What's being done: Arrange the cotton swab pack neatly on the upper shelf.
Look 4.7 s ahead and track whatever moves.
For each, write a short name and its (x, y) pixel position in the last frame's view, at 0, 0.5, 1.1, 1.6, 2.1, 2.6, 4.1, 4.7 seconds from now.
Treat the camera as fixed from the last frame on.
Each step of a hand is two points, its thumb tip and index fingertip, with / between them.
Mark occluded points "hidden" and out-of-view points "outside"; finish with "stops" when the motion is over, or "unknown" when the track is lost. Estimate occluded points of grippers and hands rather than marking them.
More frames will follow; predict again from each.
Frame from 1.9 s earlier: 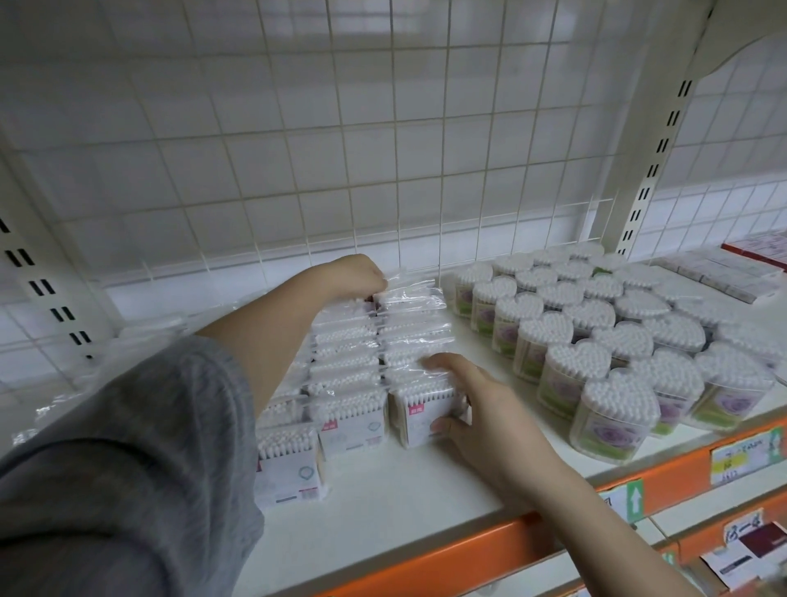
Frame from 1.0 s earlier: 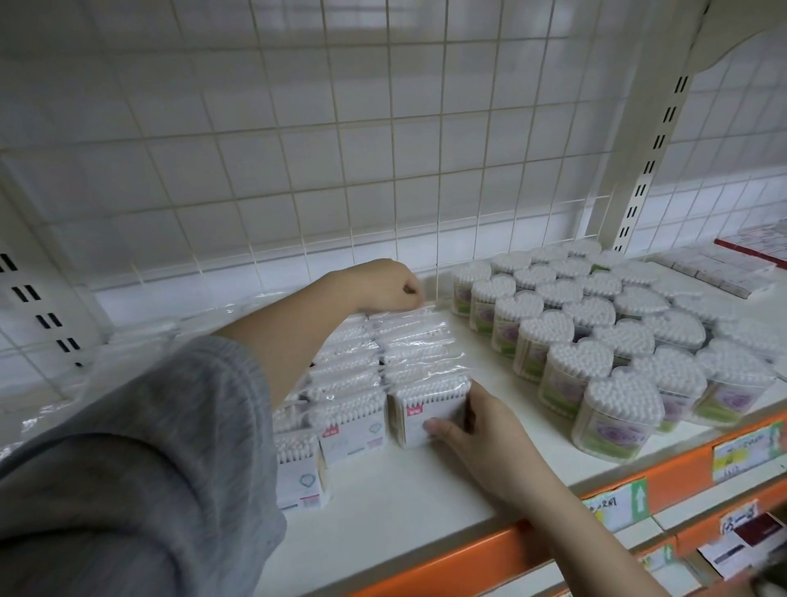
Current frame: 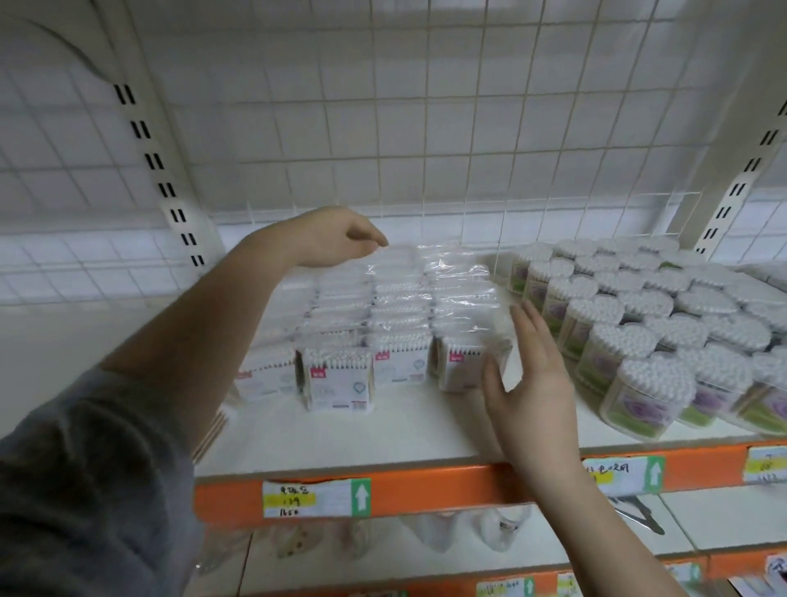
flat bag of wooden cotton swabs: (211, 433) (211, 433) (211, 433) (156, 453) (181, 445) (184, 441) (196, 380) (196, 373)
left hand: (378, 244)/(390, 246) (353, 374)/(354, 324) (200, 396)/(207, 357) (155, 523)/(189, 429) (168, 477)/(171, 466) (175, 479)/(181, 464) (186, 366)/(196, 347) (191, 361)/(187, 323)
right hand: (491, 359)/(511, 306) (472, 363)/(475, 357) (362, 377)/(370, 347) (264, 367)/(266, 319) (263, 352)/(269, 329) (269, 340)/(271, 320) (321, 374)/(332, 338) (343, 372)/(338, 334)

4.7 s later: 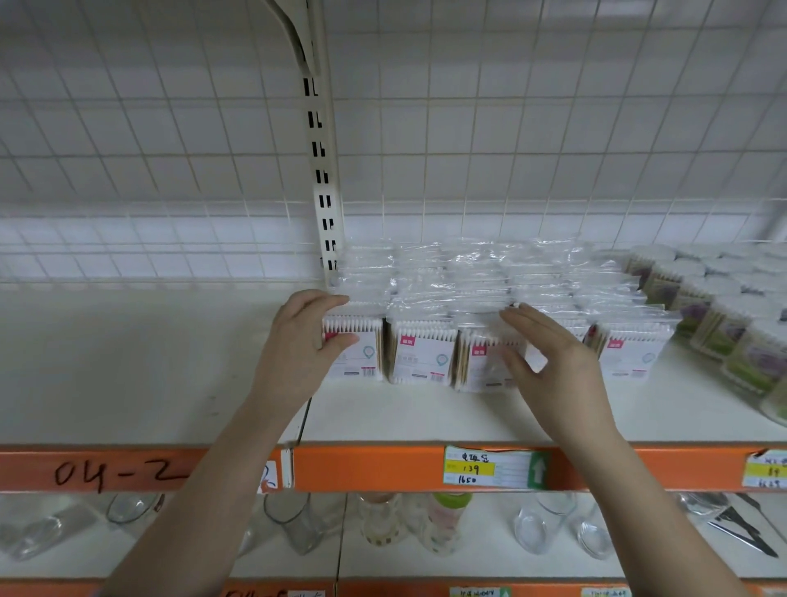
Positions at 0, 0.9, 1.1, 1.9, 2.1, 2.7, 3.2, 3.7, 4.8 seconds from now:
left hand: (353, 332)/(347, 297) (480, 316)/(487, 307) (547, 328)/(546, 298) (669, 363)/(672, 318) (767, 374)/(747, 331) outside outside/(779, 334) outside/(774, 333) outside
right hand: (504, 350)/(502, 314) (637, 375)/(640, 382) (718, 384)/(716, 391) outside outside outside outside/(763, 303) outside/(760, 321) outside/(771, 297)

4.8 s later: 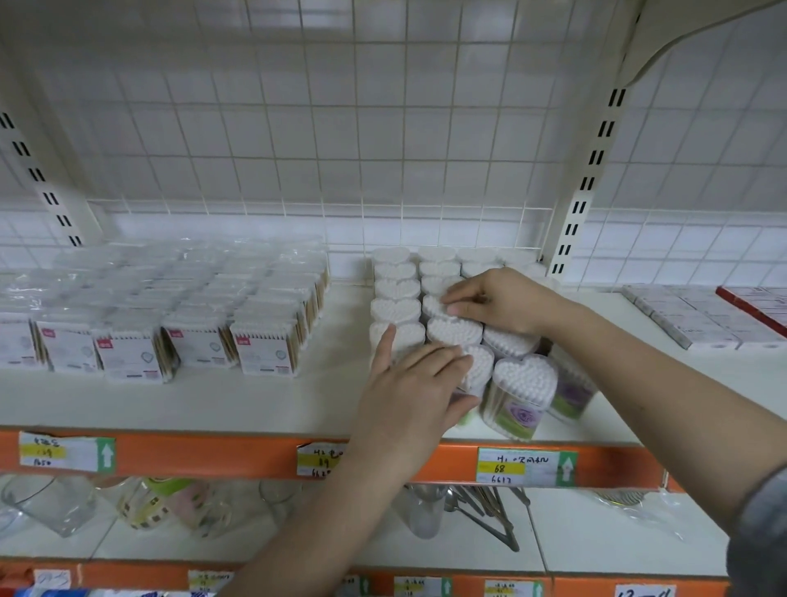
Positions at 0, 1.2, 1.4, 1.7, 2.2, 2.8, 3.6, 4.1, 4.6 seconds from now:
heart-shaped cotton swab tub: (520, 395) (520, 395) (532, 391) (538, 389) (537, 391) (533, 387) hidden hidden hidden
heart-shaped cotton swab tub: (573, 386) (573, 386) (573, 386) (573, 386) (573, 386) (573, 386) (589, 377) (604, 380) (601, 377)
left hand: (473, 394)/(464, 363) (494, 404)/(470, 358) (554, 420)/(523, 375) (558, 407)/(534, 373) (574, 389)/(526, 344) (572, 395)/(519, 354) (594, 401)/(575, 358) (605, 393)/(590, 385) (603, 391)/(588, 380)
right hand: (447, 311)/(438, 301) (491, 302)/(476, 291) (512, 330)/(502, 314) (517, 341)/(513, 329) (516, 322)/(496, 295) (513, 319)/(493, 294) (571, 292)/(558, 282) (553, 302)/(558, 295) (547, 292)/(563, 296)

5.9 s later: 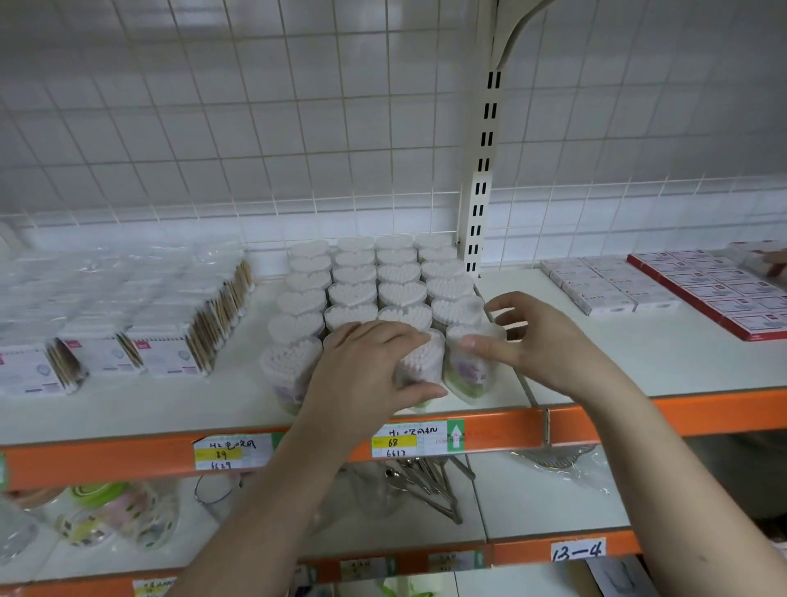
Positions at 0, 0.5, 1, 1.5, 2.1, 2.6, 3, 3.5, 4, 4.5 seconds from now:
heart-shaped cotton swab tub: (289, 373) (289, 373) (297, 378) (305, 382) (292, 380) stops
heart-shaped cotton swab tub: (422, 366) (418, 369) (412, 372) (408, 373) (405, 376) (413, 370) stops
left hand: (447, 381)/(428, 339) (433, 382)/(417, 343) (362, 337)/(360, 332) (344, 369)/(339, 342) (296, 405)/(285, 343) (290, 387)/(283, 337) (256, 329)/(277, 316) (283, 308)/(299, 297) (286, 306)/(296, 297) (302, 273)/(309, 265)
right hand: (458, 342)/(480, 307) (457, 365)/(477, 319) (441, 343)/(433, 312) (414, 379)/(406, 344) (365, 375)/(357, 333) (351, 337)/(355, 331) (353, 291)/(355, 266) (356, 293)/(348, 284) (362, 259)/(361, 254) (366, 262)/(362, 257)

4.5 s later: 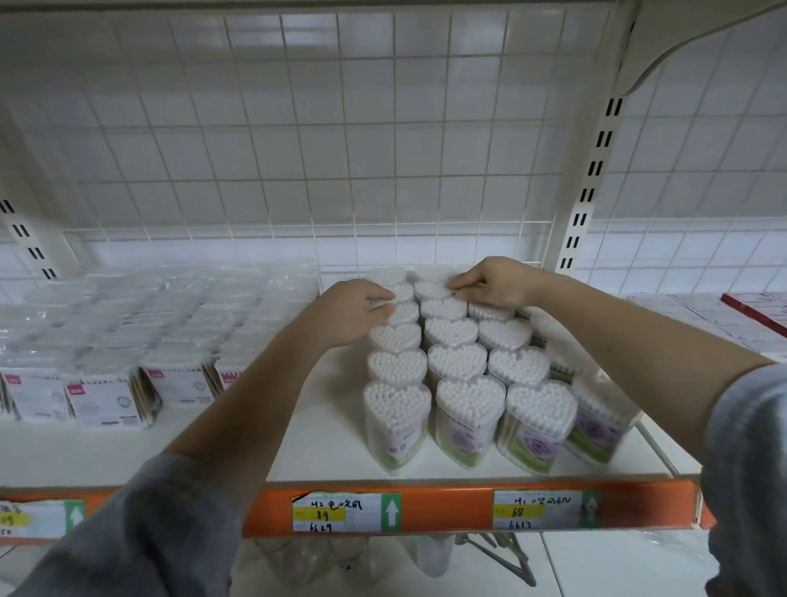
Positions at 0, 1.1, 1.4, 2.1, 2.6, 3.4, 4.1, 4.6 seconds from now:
left hand: (392, 304)/(394, 294) (406, 272)/(388, 266) (404, 268)/(389, 262) (390, 280)/(382, 293) (391, 309)/(378, 294) (151, 340)/(168, 330) (81, 360)/(108, 348) (76, 361)/(104, 341)
right hand: (455, 294)/(445, 287) (501, 273)/(484, 270) (502, 273)/(486, 268) (500, 294)/(487, 285) (504, 323)/(490, 308) (264, 378)/(273, 338) (257, 392)/(281, 379) (270, 395)/(310, 372)

